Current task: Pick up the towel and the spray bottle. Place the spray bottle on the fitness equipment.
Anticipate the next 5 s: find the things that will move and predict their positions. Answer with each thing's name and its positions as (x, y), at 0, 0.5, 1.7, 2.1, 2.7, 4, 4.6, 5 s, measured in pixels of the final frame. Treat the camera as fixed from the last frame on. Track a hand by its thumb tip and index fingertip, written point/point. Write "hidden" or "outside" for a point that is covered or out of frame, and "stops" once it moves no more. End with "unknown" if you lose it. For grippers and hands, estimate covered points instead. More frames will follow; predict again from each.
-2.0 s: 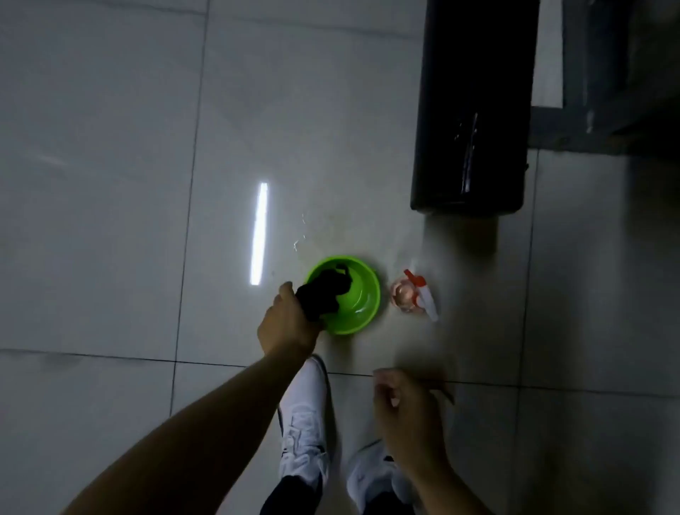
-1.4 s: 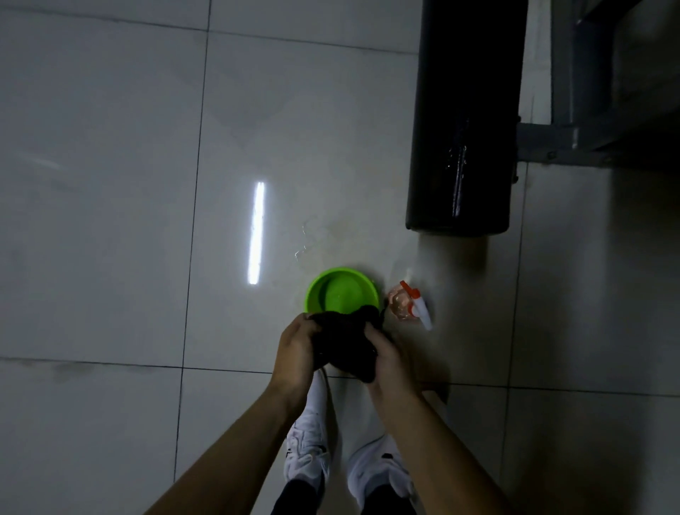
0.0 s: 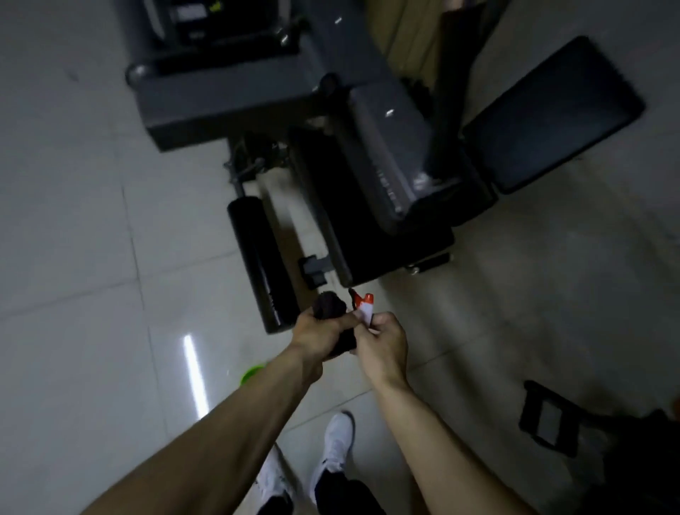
black towel: (333, 316) (524, 280) (553, 104) (523, 125) (497, 166) (455, 46) (426, 28) (523, 33)
clear pink spray bottle with white and orange trigger: (362, 316) (636, 277) (603, 159) (562, 168) (530, 198) (526, 26) outside outside
left hand: (366, 316)/(350, 319) (544, 258)/(522, 258) (565, 84)/(558, 90) (529, 105)/(521, 116) (497, 144)/(492, 154) (494, 34)/(468, 62) (464, 32)/(442, 40) outside/(523, 11)
right hand: (357, 311)/(359, 326) (675, 268)/(675, 278) (621, 110)/(612, 119) (569, 126)/(565, 133) (525, 169)/(527, 171) (518, 14)/outside outside (544, 3)/outside

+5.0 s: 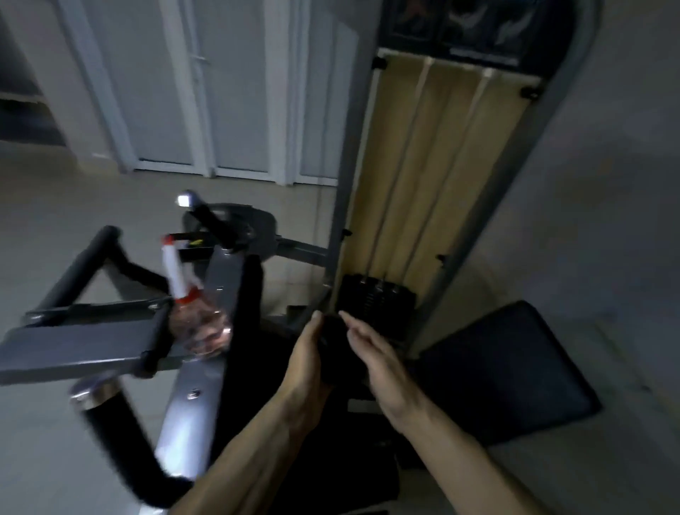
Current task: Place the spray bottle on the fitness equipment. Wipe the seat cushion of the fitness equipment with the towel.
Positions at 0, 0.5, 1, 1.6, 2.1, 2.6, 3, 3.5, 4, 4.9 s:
black towel: (336, 348) (596, 361) (563, 346) (533, 336) (511, 352) (496, 357) (496, 346) (497, 334) (461, 375) (435, 379)
left hand: (322, 318)/(349, 323) (528, 351)/(528, 355) (541, 338)/(491, 338) (497, 356)/(479, 341) (503, 371)/(476, 342) (464, 371)/(452, 345) (475, 381)/(447, 354) (460, 390)/(440, 363) (451, 393)/(431, 369) (446, 403)/(422, 379)
right hand: (348, 330)/(340, 313) (587, 355)/(587, 349) (565, 347)/(558, 336) (543, 356)/(531, 347) (534, 386)/(516, 371) (515, 384)/(505, 387) (497, 365)/(480, 352) (513, 352)/(500, 335) (499, 407)/(472, 391) (453, 396)/(434, 377)

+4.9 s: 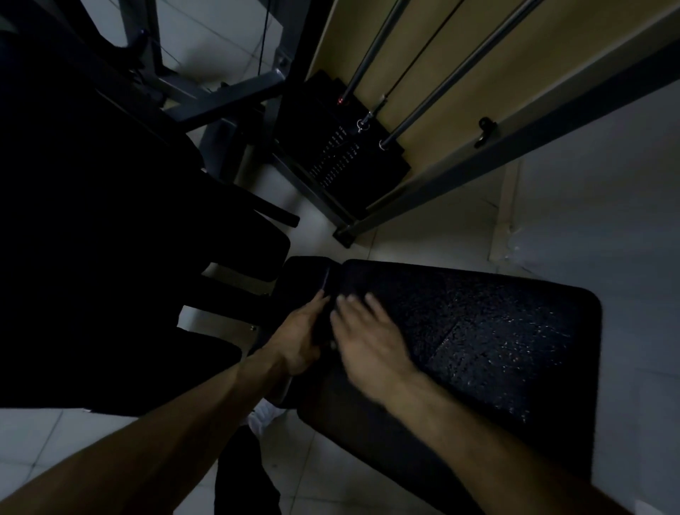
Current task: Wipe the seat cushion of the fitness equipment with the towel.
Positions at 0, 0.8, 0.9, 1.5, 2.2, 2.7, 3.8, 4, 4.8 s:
black towel: (338, 310) (352, 268) (361, 254) (336, 313) (304, 388) hidden hidden (596, 500) (601, 409)
left hand: (334, 347)/(325, 294) (324, 353)/(305, 308) (326, 349)/(303, 302) (298, 353)/(308, 322) (281, 395)/(287, 372) (306, 397)/(302, 364) (440, 440)/(414, 370) (511, 441)/(495, 365) (491, 421)/(534, 360)
right hand: (348, 349)/(339, 306) (363, 298)/(343, 267) (361, 285)/(351, 248) (362, 324)/(351, 278) (316, 415)/(300, 371) (359, 440)/(345, 393) (516, 496)/(496, 451) outside/(598, 470) (596, 432)/(595, 391)

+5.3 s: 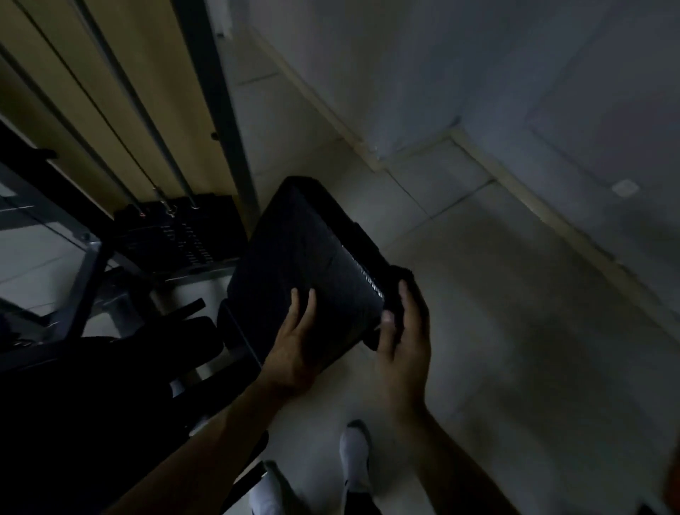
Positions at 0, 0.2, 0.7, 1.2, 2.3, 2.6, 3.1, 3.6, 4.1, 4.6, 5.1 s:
black towel: (397, 297) (371, 334) (285, 399) (243, 351) (254, 222) (261, 219) (239, 246) (245, 257) (184, 260) (221, 288) (222, 311)
left hand: (338, 342)/(310, 287) (301, 367)/(306, 319) (262, 389)/(266, 341) (250, 359)/(247, 325) (262, 226)/(264, 218) (263, 220)/(269, 212) (255, 272)/(242, 233) (244, 266)/(247, 239) (196, 264)/(191, 251) (213, 317)/(225, 321) (235, 324)/(233, 317)
right hand: (390, 315)/(405, 285) (358, 337)/(394, 318) (283, 392)/(309, 377) (252, 334)/(255, 332) (292, 216)/(301, 173) (273, 241)/(267, 192) (270, 269)/(245, 223) (270, 287)/(254, 237) (179, 270)/(190, 248) (218, 294)/(223, 292) (211, 314)/(219, 312)

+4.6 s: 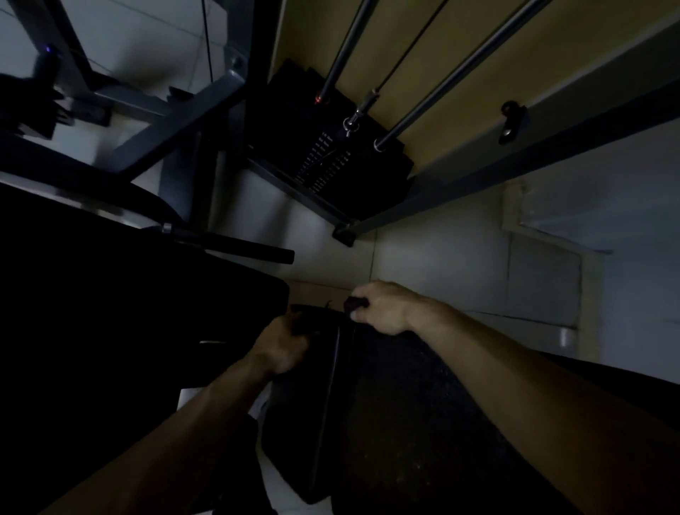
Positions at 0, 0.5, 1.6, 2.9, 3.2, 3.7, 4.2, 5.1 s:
black towel: (355, 306) (319, 310) (294, 346) (321, 318) (302, 402) (279, 439) (273, 451) (311, 498)
left hand: (321, 335)/(316, 328) (330, 353)/(322, 325) (303, 417)/(296, 389) (319, 436)/(293, 380) (314, 434)/(303, 388) (307, 480)/(296, 422) (294, 482)/(277, 449) (246, 485)/(241, 435)
right hand: (351, 316)/(349, 307) (307, 308)/(312, 303) (296, 388)/(289, 349) (333, 347)/(316, 330) (331, 424)/(311, 408) (307, 455)/(291, 437) (286, 449)/(270, 439) (332, 481)/(302, 495)

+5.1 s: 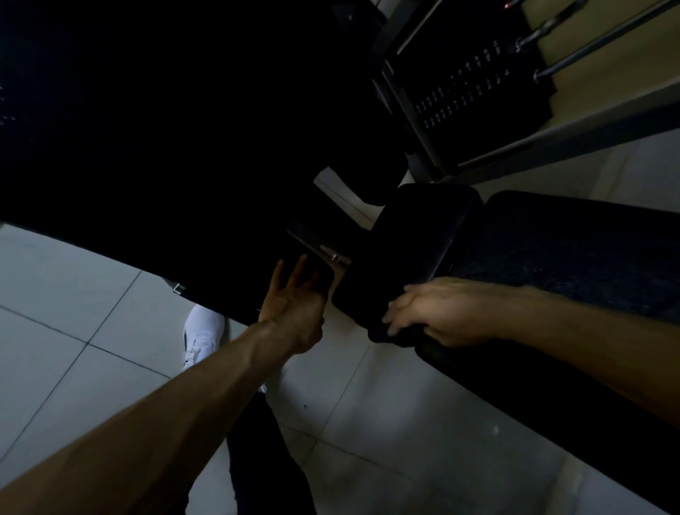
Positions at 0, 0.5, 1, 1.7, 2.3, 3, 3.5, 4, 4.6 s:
black towel: (393, 332) (418, 308) (440, 263) (385, 304) (349, 317) (405, 359) (407, 361) (391, 328) (404, 288)
left hand: (320, 312)/(330, 267) (363, 297)/(381, 264) (372, 297)/(397, 265) (358, 287)/(381, 292) (330, 302)/(352, 304) (386, 338)/(402, 331) (388, 341)/(406, 340) (365, 302)/(381, 303) (401, 263)/(415, 273)
right hand: (421, 324)/(384, 328) (441, 316)/(410, 310) (453, 285)/(432, 274) (388, 306)/(384, 273) (397, 324)/(395, 276) (417, 330)/(410, 300) (434, 348)/(402, 303) (411, 337)/(381, 314) (420, 315)/(411, 295)

